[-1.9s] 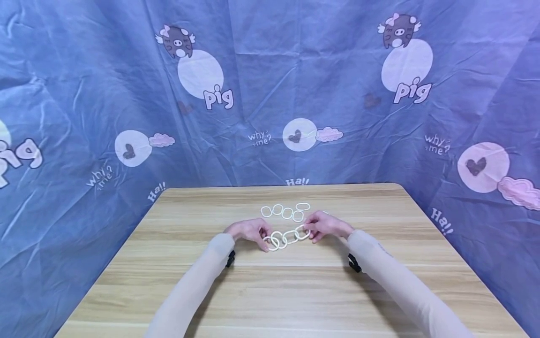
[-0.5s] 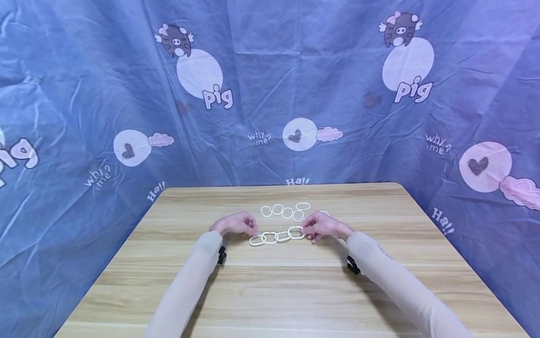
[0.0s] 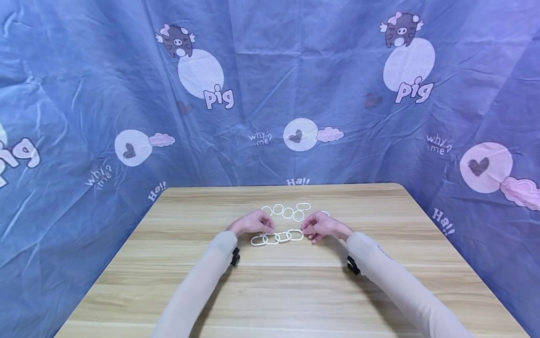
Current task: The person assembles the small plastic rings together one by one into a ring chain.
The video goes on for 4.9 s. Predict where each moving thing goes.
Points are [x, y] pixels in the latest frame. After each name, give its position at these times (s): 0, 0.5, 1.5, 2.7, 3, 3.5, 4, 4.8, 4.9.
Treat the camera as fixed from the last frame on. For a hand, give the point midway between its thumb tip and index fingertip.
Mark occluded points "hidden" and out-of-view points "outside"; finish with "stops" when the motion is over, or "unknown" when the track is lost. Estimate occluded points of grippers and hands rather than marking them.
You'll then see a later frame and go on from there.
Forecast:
white plastic ring: [324, 214] [324, 215] [325, 217] [322, 217] [323, 216] [320, 217] [310, 222] [299, 227] [298, 226]
left hand: [278, 234] [293, 234] stops
right hand: [308, 234] [312, 232] [332, 219] [331, 225] [331, 224] [330, 218] [319, 227] [307, 229] [306, 229]

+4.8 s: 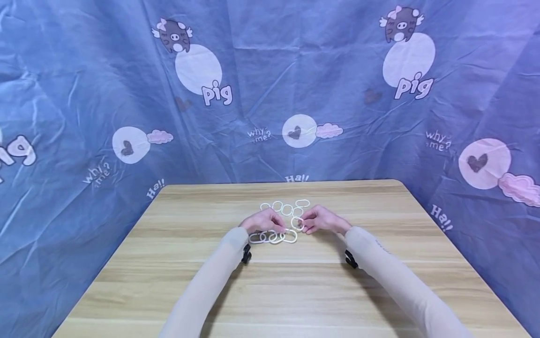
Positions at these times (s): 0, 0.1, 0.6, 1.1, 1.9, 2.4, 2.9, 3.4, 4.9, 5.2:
white plastic ring: [298, 223] [297, 223] [291, 226] [291, 227] [297, 231] [302, 233] [299, 235] [299, 236] [296, 233] [295, 233]
white plastic ring: [298, 212] [298, 212] [298, 212] [298, 212] [298, 212] [298, 212] [298, 212] [298, 212] [307, 225] [308, 225]

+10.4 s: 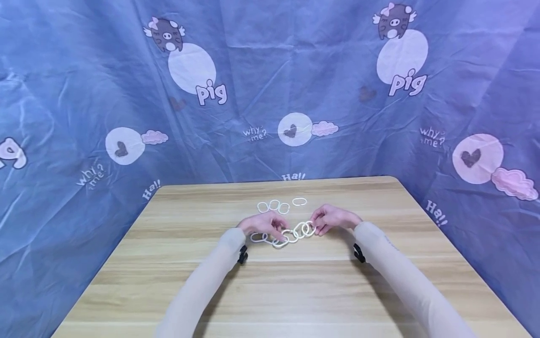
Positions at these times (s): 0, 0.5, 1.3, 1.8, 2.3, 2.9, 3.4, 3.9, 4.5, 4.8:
white plastic ring chain: [284, 238] [285, 236] [280, 233] [271, 230] [266, 231] stops
white plastic ring: [300, 230] [301, 229] [297, 229] [290, 227] [287, 228] stops
white plastic ring: [309, 229] [310, 228] [310, 229] [304, 229] [300, 231] [293, 231] stops
left hand: [291, 238] [272, 244] [253, 239] [244, 237] [239, 237] [245, 232] [260, 226] [279, 228] [296, 230] [296, 231]
right hand: [319, 229] [320, 228] [321, 230] [317, 232] [313, 234] [314, 233] [312, 230] [309, 220] [311, 210] [310, 209]

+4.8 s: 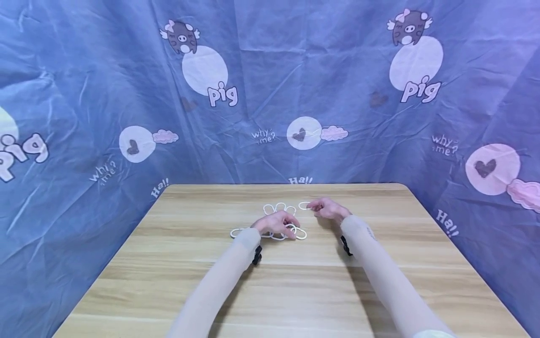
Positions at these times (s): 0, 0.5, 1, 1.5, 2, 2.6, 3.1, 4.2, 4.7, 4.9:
white plastic ring: [305, 206] [308, 217] [309, 218] [309, 218] [309, 217] [309, 219] [304, 222] [303, 225] [304, 225] [310, 225]
right hand: [317, 213] [317, 221] [314, 218] [315, 222] [316, 219] [318, 221] [313, 225] [310, 228] [311, 228] [316, 227]

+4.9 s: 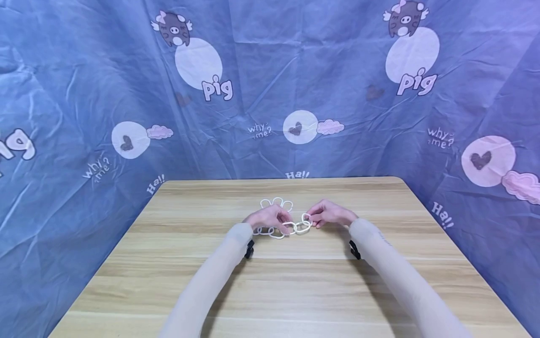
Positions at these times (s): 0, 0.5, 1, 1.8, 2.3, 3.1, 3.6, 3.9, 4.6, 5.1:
white plastic ring chain: [275, 232] [277, 231] [269, 229] [259, 227] [252, 228] stops
white plastic ring: [289, 228] [289, 228] [282, 226] [273, 226] [265, 226] [265, 226] [265, 226] [265, 229] hidden hidden
white plastic ring: [302, 226] [301, 228] [296, 228] [286, 226] [279, 228] [279, 228] [279, 228] [279, 228] [278, 232] [277, 233]
white plastic ring: [307, 220] [310, 225] [310, 225] [301, 226] [293, 228] stops
left hand: [296, 233] [283, 237] [259, 235] [232, 233] [224, 233] [238, 220] [268, 220] [285, 226] [290, 230] [289, 231]
right hand: [313, 222] [319, 226] [319, 226] [311, 228] [304, 229] [303, 229] [303, 229] [303, 227] [300, 221] [296, 216]

